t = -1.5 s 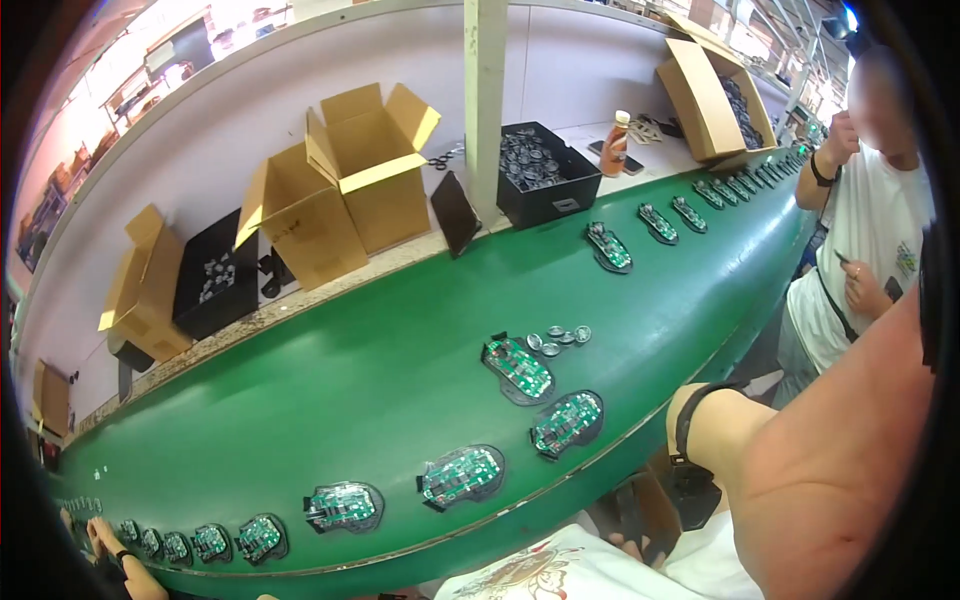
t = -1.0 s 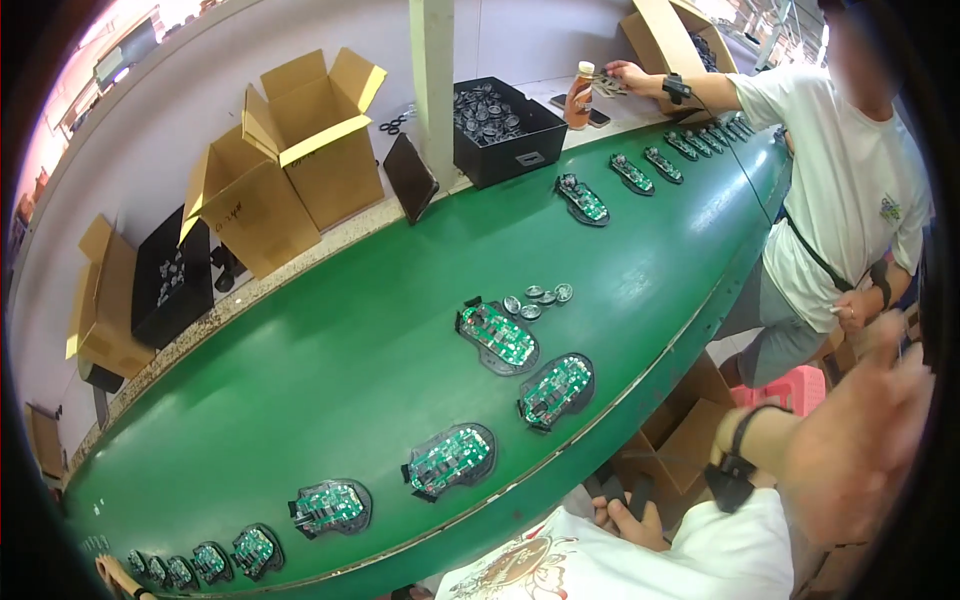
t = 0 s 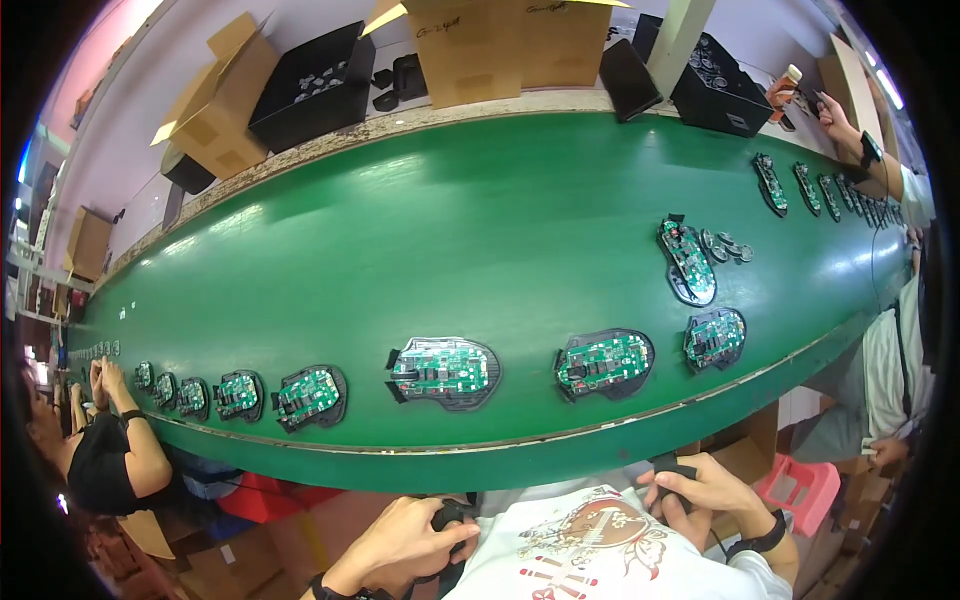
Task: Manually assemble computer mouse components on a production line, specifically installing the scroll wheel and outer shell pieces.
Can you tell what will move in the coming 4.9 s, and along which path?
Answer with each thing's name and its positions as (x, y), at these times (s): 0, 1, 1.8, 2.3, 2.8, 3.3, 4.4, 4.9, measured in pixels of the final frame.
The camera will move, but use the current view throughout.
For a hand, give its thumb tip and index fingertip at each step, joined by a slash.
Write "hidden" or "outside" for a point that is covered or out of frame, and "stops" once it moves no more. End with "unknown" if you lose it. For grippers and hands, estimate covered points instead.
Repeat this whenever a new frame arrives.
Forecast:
left hand: (470, 525)/(459, 506) (483, 517)/(485, 494) (492, 522)/(485, 513) (496, 533)/(492, 521) (499, 537)/(492, 518) (463, 553)/(460, 532) (492, 586)/(495, 560) (447, 583)/(459, 566)
right hand: (658, 475)/(645, 480) (565, 488)/(556, 502) (517, 501)/(520, 514) (512, 505)/(519, 517) (502, 502)/(510, 517) (566, 500)/(569, 512) (649, 529)/(649, 522) (653, 529)/(656, 519)

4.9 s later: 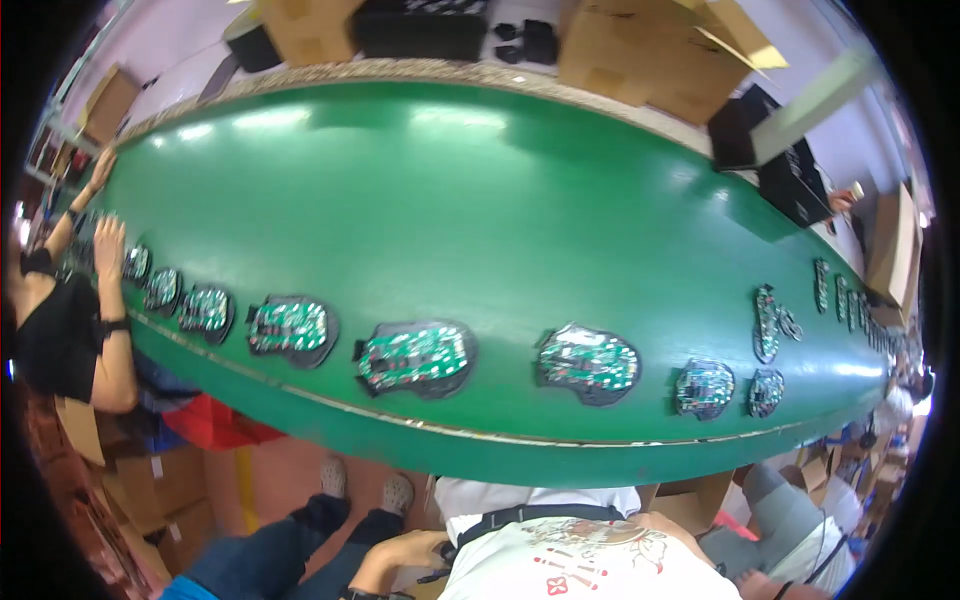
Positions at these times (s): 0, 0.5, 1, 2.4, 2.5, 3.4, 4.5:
black mouse base with green circuit board: (766, 324) (766, 324) (766, 324) (766, 324) (766, 324) (757, 332) (607, 236)
black mouse base with green circuit board: (821, 285) (821, 285) (821, 285) (821, 285) (821, 285) (821, 285) (719, 279)
left hand: (445, 566)/(456, 549) (478, 509)/(496, 488) (467, 522)/(489, 506) (724, 288)/(744, 268) (731, 309)/(751, 288) (743, 372)/(767, 357) (571, 228)/(616, 222)
right hand: (635, 544)/(636, 535) (606, 524)/(602, 494) (576, 528)/(558, 508) (781, 354)/(798, 332) (777, 343)/(795, 319) (781, 382)/(782, 375) (731, 303)/(737, 275)

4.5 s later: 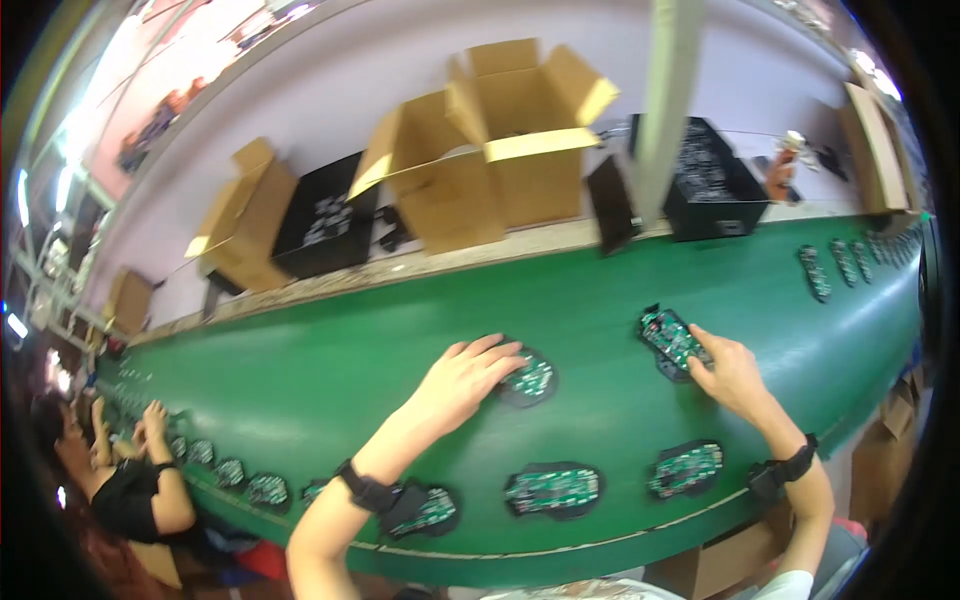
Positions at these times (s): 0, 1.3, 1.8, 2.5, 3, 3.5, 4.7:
black mouse base with green circuit board: (519, 372) (417, 360) stops
black mouse base with green circuit board: (674, 342) (566, 332) stops
left hand: (483, 379)/(521, 358) (668, 502)/(656, 472) (678, 487)/(674, 489) (578, 374)/(604, 373) (393, 295)/(420, 282) (405, 291)/(420, 275) (572, 441)/(585, 413)
right hand: (690, 363)/(692, 329) (664, 212)/(645, 202) (640, 206)/(649, 175) (603, 330)/(592, 300) (435, 575)/(454, 572) (447, 577)/(451, 563) (725, 380)/(743, 336)

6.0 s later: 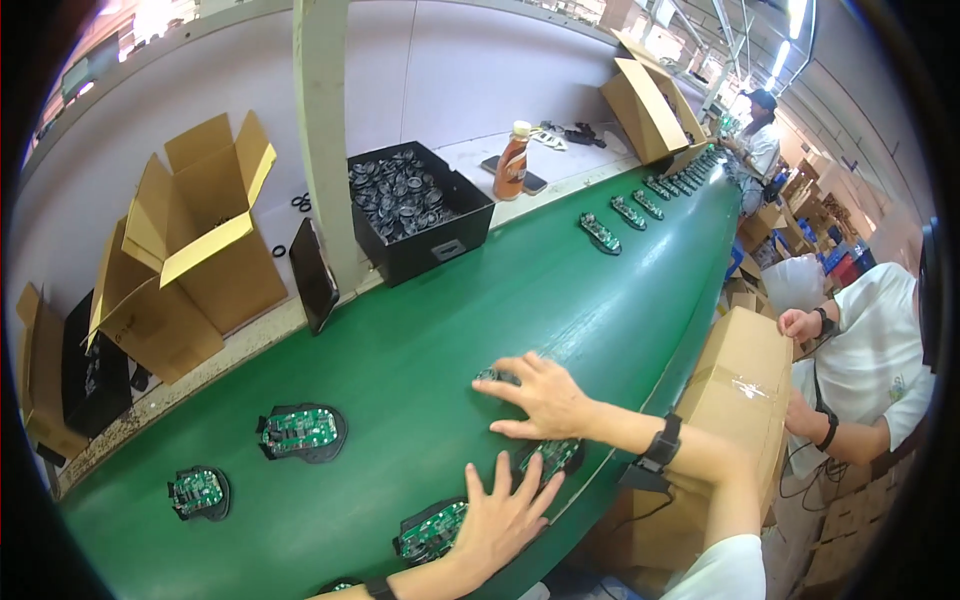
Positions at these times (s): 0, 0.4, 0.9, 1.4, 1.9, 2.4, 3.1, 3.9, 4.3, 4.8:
black mouse base with green circuit board: (552, 457) (464, 495) (442, 512) (434, 503) (443, 501) (448, 495) (453, 495) (444, 475) (450, 477) (449, 495)
gray spoked scroll wheel: hidden (444, 385) (446, 384) (467, 414) stops
gray spoked scroll wheel: hidden hidden (452, 396) (453, 494) (447, 490) (448, 491) hidden hidden hidden hidden
left hand: (535, 519)/(555, 474) (429, 541)/(463, 513) (440, 543)/(447, 512) (445, 549)/(459, 511) (450, 545)/(461, 508) (456, 548)/(468, 507) (448, 547)/(466, 507) (427, 560)/(473, 520) stops
right hand: (494, 429)/(479, 383) (425, 456)/(417, 427) (462, 407)/(445, 384) (462, 513)/(451, 482) (466, 507)/(442, 475) (482, 506)/(445, 478) (525, 501)/(495, 477) (500, 540)/(496, 528) (509, 541)/(502, 527) (517, 544)/(496, 525)

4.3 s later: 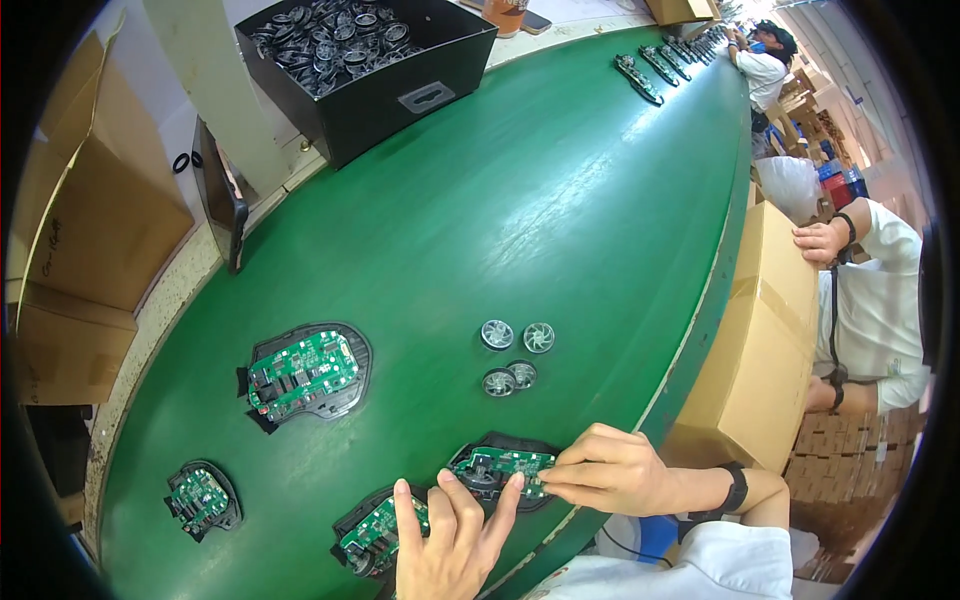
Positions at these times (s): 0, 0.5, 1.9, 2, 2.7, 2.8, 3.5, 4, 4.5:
black mouse base with green circuit board: (504, 471) (498, 486) (538, 142) stops
black mouse base with green circuit board: (378, 529) (378, 529) (413, 482) (411, 488) (367, 517) (364, 519) (362, 516) (347, 534) (432, 278)
gray spoked scroll wheel: (497, 333) (497, 333) (497, 333) (497, 333) (405, 448) (405, 453) (384, 445) stops
left hand: (463, 529)/(515, 474) (464, 519)/(510, 470) (413, 508)/(437, 471) (413, 521)/(421, 478) (375, 553)/(375, 518) (374, 553)/(359, 519) (348, 561)/(365, 529) (330, 571)/(352, 541) outside/(385, 580)
right hand: (552, 486)/(546, 476) (560, 488)/(538, 473) (548, 201)/(578, 147) (524, 299)/(533, 240) (420, 453)/(392, 431) (422, 455)/(392, 437) (406, 555)/(372, 498) (407, 558)/(357, 513) (451, 332)/(485, 217)

